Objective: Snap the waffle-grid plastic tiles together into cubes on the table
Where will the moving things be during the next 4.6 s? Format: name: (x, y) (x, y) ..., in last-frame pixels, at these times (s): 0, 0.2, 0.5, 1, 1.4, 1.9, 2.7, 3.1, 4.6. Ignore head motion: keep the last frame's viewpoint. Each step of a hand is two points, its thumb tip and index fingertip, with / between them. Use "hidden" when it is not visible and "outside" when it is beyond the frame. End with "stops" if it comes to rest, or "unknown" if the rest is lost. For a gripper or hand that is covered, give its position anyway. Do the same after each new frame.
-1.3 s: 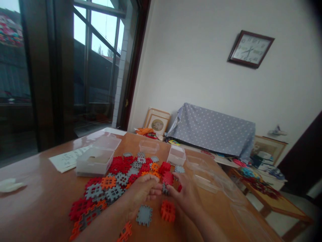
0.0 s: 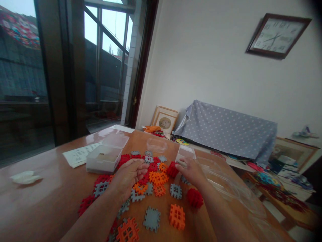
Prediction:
red window waffle tile: (143, 179) (143, 179) (143, 179) (139, 181) (142, 181) (161, 179) (168, 183) (168, 184) (203, 195)
left hand: (144, 161)/(144, 162) (141, 159)/(141, 160) (138, 158)/(138, 159) (139, 158)/(140, 159) (142, 160)/(142, 161) (156, 175)/(156, 172) (163, 183)/(160, 180) (163, 183)/(161, 181) (160, 174)/(158, 176)
right hand: (178, 166)/(179, 161) (170, 171)/(169, 166) (149, 185)/(149, 182) (140, 187)/(143, 186) (146, 188)/(146, 177) (165, 186)/(168, 169) (173, 194)/(173, 175) (172, 194)/(173, 176) (203, 202)/(201, 191)

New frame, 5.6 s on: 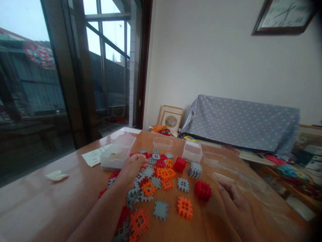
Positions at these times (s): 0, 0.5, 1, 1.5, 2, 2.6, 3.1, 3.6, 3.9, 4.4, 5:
red window waffle tile: (203, 188) (203, 188) (203, 188) (203, 188) (203, 188) (203, 188) (204, 187) (206, 185) (212, 184) stops
stack of red window tiles: (203, 192) (203, 192) (203, 192) (203, 192) (203, 192) (203, 192) (203, 190) (204, 189) (212, 187) stops
left hand: (147, 157)/(147, 159) (148, 168)/(148, 169) (154, 178)/(158, 172) unknown
right hand: (219, 188)/(217, 184) (199, 193)/(196, 195) (184, 195)/(180, 188) (160, 180)/(161, 167) (157, 183)/(155, 171) (180, 179)/(178, 168) (206, 196)/(204, 174) (206, 197)/(203, 180) (212, 195)/(211, 179) (216, 195)/(216, 177) (188, 220)/(185, 193)

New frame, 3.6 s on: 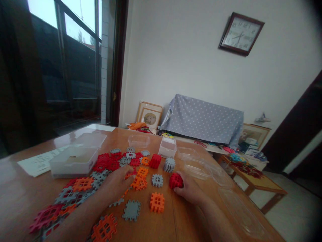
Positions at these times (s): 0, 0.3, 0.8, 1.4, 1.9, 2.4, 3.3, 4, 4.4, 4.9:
red window waffle tile: (177, 179) (183, 177) stops
stack of red window tiles: (176, 182) (182, 179) stops
stack of orange window tiles: (157, 202) (157, 202) (157, 202) (157, 203) (173, 198) stops
orange window waffle tile: hidden hidden hidden hidden hidden hidden (137, 172) (154, 187) (152, 191) (151, 182)
left hand: (134, 175)/(134, 175) (135, 174)/(135, 174) (136, 174)/(136, 174) (134, 174)/(135, 172) (127, 172)/(129, 171) (123, 185)/(128, 176) (134, 173)/(135, 165) (151, 186)/(148, 192) (150, 190)/(148, 190) (151, 189)/(149, 186)
right hand: (176, 189)/(175, 175) (183, 187)/(182, 172) (185, 186)/(186, 170) (159, 216)/(157, 190) (175, 207)/(172, 191) (174, 198)/(173, 186) (147, 199)/(145, 193) (161, 185)/(158, 191) (161, 186)/(158, 187) (154, 194)/(159, 180)

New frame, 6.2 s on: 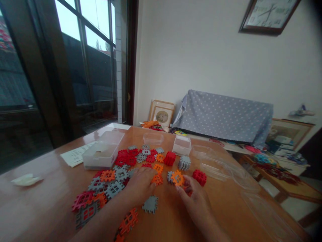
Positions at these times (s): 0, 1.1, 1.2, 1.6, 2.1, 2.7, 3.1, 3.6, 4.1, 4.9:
orange window waffle tile: (178, 178) (175, 189) (181, 187) (195, 181) (194, 182) (189, 192) stops
orange window waffle tile: (156, 179) (156, 179) (156, 179) (159, 177) (160, 177) (161, 178) (164, 176) (171, 180) (179, 187) (192, 187)
left hand: (153, 184)/(158, 177) (149, 181)/(157, 168) (150, 180)/(158, 167) (158, 180)/(165, 167) (159, 180)/(165, 166) (160, 183)/(166, 168) (160, 183)/(166, 167) (165, 189)/(170, 165) (171, 195)/(178, 170) (166, 183)/(169, 163)
right hand: (179, 187)/(182, 177) (181, 200)/(178, 182) (186, 196)/(184, 179) (199, 192)/(198, 177) (198, 192)/(197, 178) (197, 201)/(193, 186) (197, 199)/(194, 181) (186, 198)/(187, 177) (183, 199)/(183, 178) (196, 196)/(195, 184)

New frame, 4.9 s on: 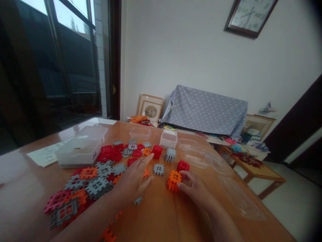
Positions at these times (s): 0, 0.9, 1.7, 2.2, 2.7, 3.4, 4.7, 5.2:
orange window waffle tile: (146, 173) (146, 173) (146, 173) (146, 173) (146, 173) (139, 175) (160, 176) (158, 177)
left hand: (150, 175)/(153, 155) (150, 174)/(154, 161) (149, 174)/(154, 165) (146, 169)/(150, 162) (138, 171)/(141, 166) (138, 179)/(140, 178) (155, 184)/(158, 181) (154, 178)/(152, 179)
right hand: (179, 184)/(179, 174) (175, 191)/(175, 179) (176, 187)/(175, 175) (176, 187)/(177, 171) (178, 180)/(178, 169) (165, 186)/(162, 180) (163, 181)/(160, 186) (159, 188)/(163, 175)

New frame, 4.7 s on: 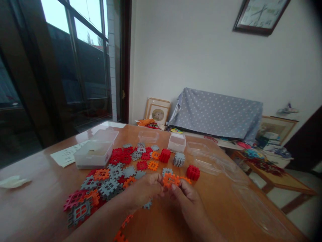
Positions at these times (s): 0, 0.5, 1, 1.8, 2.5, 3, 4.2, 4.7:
orange window waffle tile: (171, 181) (168, 183) (168, 185) (185, 181) (185, 183) (185, 182) (181, 181) (181, 181)
orange window waffle tile: (153, 165) (153, 165) (153, 165) (153, 165) (153, 165) (153, 165) hidden (146, 166)
left hand: (166, 189)/(168, 186) (164, 182)/(162, 183) (165, 185)/(163, 185) (155, 166)/(153, 170) (148, 161)/(147, 163) (148, 162)/(146, 164) (133, 155)/(133, 157) (133, 157)/(134, 157)
right hand: (174, 186)/(171, 192) (170, 193)/(172, 180) (173, 197)/(173, 178) (189, 189)/(189, 178) (191, 185)/(192, 175) (189, 188)/(189, 177) (148, 162)/(147, 158) (150, 168)/(146, 163)

